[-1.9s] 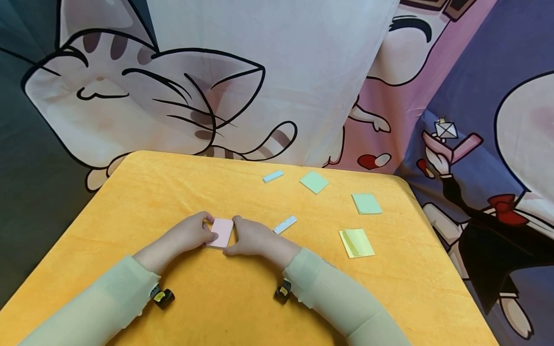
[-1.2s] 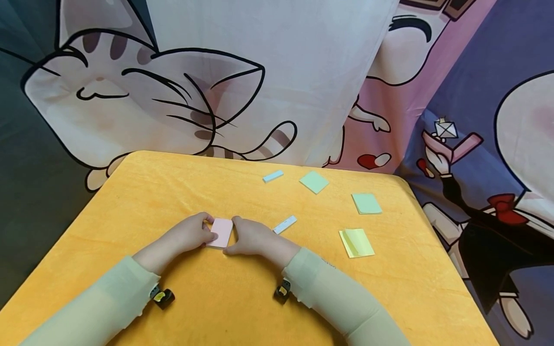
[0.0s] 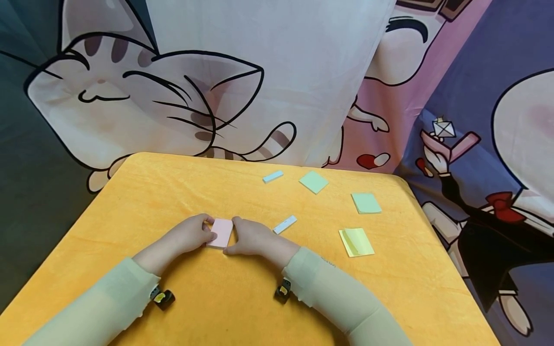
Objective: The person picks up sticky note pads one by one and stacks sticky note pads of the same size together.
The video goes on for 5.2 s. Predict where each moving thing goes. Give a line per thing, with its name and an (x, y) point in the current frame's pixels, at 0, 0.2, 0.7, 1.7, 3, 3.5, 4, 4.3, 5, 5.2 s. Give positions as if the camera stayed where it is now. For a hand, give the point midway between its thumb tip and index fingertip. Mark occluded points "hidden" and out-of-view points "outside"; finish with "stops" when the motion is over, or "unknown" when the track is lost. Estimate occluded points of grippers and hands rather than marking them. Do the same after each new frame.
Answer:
narrow pale blue and green sticky note pad: (285, 224) (285, 224) (285, 224) (282, 227) (263, 236) (260, 242) (261, 244) (262, 244) (262, 240) (262, 240)
right hand: (227, 237) (226, 234) (242, 229) (282, 229) (262, 236) (256, 241) (257, 243) (257, 243) (261, 231) (265, 221)

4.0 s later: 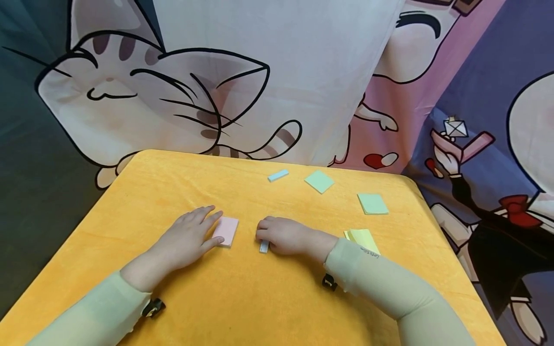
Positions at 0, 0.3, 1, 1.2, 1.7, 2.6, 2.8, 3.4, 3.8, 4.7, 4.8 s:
right hand: (261, 242) (261, 243) (265, 230) (270, 221) (270, 221) (269, 227) stops

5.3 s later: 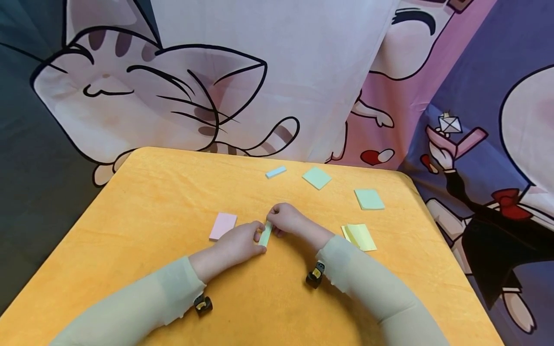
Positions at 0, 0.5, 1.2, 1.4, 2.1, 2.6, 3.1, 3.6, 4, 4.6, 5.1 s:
right hand: (267, 221) (263, 221) (265, 224) (267, 224) (267, 224) (267, 224) (267, 223) (268, 213) (278, 187) (271, 169) (268, 171)

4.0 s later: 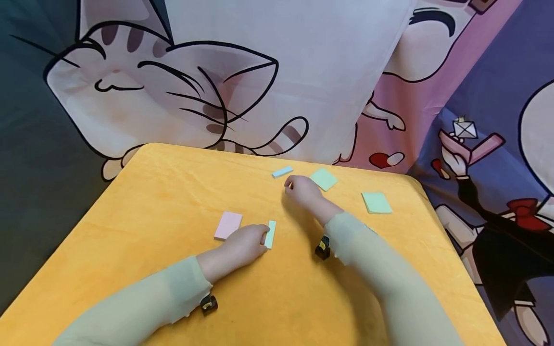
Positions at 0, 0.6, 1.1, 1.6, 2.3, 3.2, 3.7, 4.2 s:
narrow blue sticky note pad: (282, 172) (278, 173) (276, 173) hidden hidden (287, 209) (291, 230) (295, 242)
right hand: (285, 188) (279, 169) (275, 170) (276, 174) (277, 177) (284, 212) (286, 235) (288, 248)

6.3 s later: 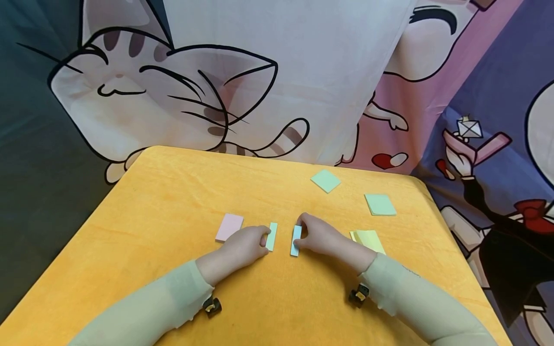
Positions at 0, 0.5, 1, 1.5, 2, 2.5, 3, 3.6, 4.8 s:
narrow blue sticky note pad: (296, 240) (295, 241) (294, 239) (289, 238) (278, 235) (274, 232) stops
left hand: (266, 245) (266, 245) (269, 244) (268, 240) (266, 233) stops
right hand: (295, 237) (294, 231) (294, 229) (289, 227) (279, 224) (277, 223) (277, 224) stops

